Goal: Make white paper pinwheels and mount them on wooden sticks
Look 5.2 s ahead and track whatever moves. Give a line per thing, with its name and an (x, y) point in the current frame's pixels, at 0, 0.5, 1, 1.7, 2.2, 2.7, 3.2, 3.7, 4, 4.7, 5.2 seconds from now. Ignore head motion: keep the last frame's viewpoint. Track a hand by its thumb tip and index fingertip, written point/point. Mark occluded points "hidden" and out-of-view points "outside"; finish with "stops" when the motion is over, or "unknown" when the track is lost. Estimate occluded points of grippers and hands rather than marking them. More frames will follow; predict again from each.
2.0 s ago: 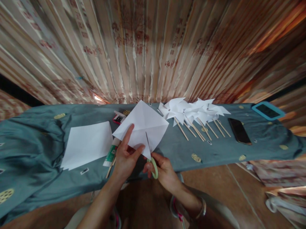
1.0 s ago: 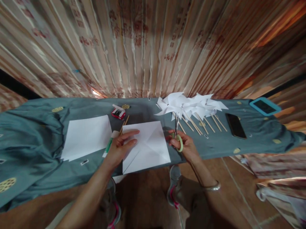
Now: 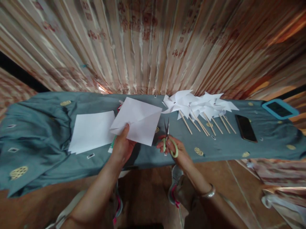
scissors with pale green handles: (167, 138) (156, 155) stops
left hand: (130, 123)/(130, 119) (124, 120)/(125, 116) (129, 121)/(130, 118) (130, 123)/(131, 120) (129, 124)/(130, 119) (130, 123)/(131, 120) (129, 124)/(131, 119) (130, 124)/(132, 120) (130, 124)/(131, 120) (128, 123)/(129, 120) (128, 122)/(129, 119)
right hand: (164, 139)/(159, 139) (156, 161)/(150, 163) (155, 160)/(150, 161) (156, 161)/(150, 161) (155, 164)/(149, 162) (153, 165)/(149, 162) (153, 165)/(148, 162) (154, 164)/(149, 161) (154, 165)/(149, 162) (152, 166)/(151, 160) (152, 164)/(151, 160)

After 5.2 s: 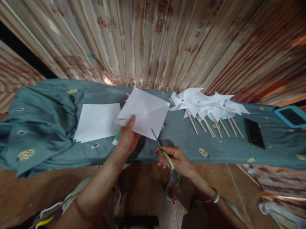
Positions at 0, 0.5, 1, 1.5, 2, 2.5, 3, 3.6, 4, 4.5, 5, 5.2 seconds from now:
creased white paper square: (143, 113) (149, 117) (149, 117) (153, 119) (154, 120) (155, 120) (154, 121) (146, 120) (165, 145) (166, 127) (156, 122) (144, 115)
scissors with pale green handles: (161, 149) (162, 148) (163, 147) (164, 147) (164, 147) (165, 147) (164, 147) (194, 144) (190, 133) (192, 129) (182, 129) (176, 136)
left hand: (135, 115)/(135, 112) (140, 118)/(141, 115) (141, 118)/(143, 116) (146, 121)/(145, 119) (146, 122)/(146, 118) (147, 122)/(146, 119) (146, 122)/(146, 119) (138, 120)/(138, 116) (157, 139)/(156, 138) (147, 121)/(159, 121) (149, 125)/(148, 118) (136, 119)/(138, 111)
right hand: (157, 160)/(155, 155) (158, 159)/(155, 154) (158, 158)/(156, 153) (158, 159)/(156, 153) (158, 158)/(156, 153) (158, 158)/(157, 154) (158, 157)/(157, 154) (195, 147)/(182, 142) (181, 140)/(181, 133) (181, 130)/(182, 129) (175, 130)/(173, 132) (173, 137)/(165, 139)

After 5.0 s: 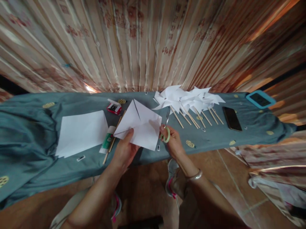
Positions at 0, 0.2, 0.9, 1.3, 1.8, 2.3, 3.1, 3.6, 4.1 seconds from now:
creased white paper square: (141, 125) (128, 119) (128, 119) (129, 119) (129, 119) (129, 119) (128, 118) stops
scissors with pale green handles: (166, 127) (161, 135) (149, 150) stops
left hand: (134, 128)/(133, 121) (121, 124)/(121, 116) (121, 122)/(121, 117) (121, 123)/(122, 117) (122, 123)/(122, 117) (122, 124)/(122, 117) (122, 123)/(121, 115) stops
right hand: (158, 129)/(158, 131) (157, 136)/(152, 139) (148, 156)/(143, 157) (147, 157)/(143, 157) (146, 157)/(143, 158) (147, 158)/(143, 158) stops

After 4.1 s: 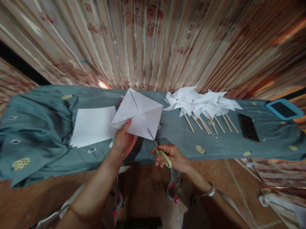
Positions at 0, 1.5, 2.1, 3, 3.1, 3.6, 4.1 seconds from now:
creased white paper square: (139, 114) (144, 117) (149, 120) (150, 121) (150, 121) (143, 118) (155, 136)
scissors with pale green handles: (158, 149) (159, 146) (161, 146) (161, 146) (161, 146) (162, 151) (191, 130)
left hand: (131, 119)/(132, 111) (137, 122)/(138, 115) (141, 125)/(142, 116) (143, 126)/(142, 118) (143, 126)/(142, 118) (136, 122)/(137, 116) (146, 134)/(148, 130)

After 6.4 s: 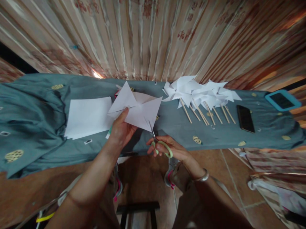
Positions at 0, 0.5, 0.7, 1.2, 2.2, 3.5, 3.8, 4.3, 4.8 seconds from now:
creased white paper square: (136, 107) (137, 108) (137, 108) (136, 108) (136, 107) (140, 107) (140, 107) (139, 106) (142, 109)
left hand: (128, 108)/(132, 105) (129, 109)/(133, 104) (129, 109)/(133, 104) (129, 109)/(133, 104) (129, 109)/(132, 103) (133, 112)/(135, 105) (133, 111)/(136, 105) (133, 111)/(134, 104) (136, 114)/(138, 108)

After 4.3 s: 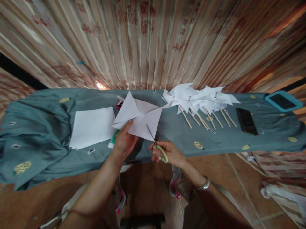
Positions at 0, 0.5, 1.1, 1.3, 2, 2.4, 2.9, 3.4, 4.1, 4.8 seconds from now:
creased white paper square: (139, 115) (142, 118) (143, 117) (144, 118) (143, 118) (144, 117) (146, 118) stops
left hand: (134, 120)/(134, 113) (137, 122)/(138, 116) (139, 123)/(139, 117) (139, 123)/(139, 117) (141, 123)/(140, 117) (140, 124)/(140, 119) (142, 125)/(141, 119) (142, 126)/(142, 119) (142, 125)/(142, 118) (142, 126)/(143, 120)
right hand: (150, 153)/(150, 153) (151, 151)/(151, 153) (150, 152)/(152, 152) (150, 152)/(152, 150) (151, 152)/(154, 149) (154, 151)/(159, 152) (152, 151)/(155, 149) stops

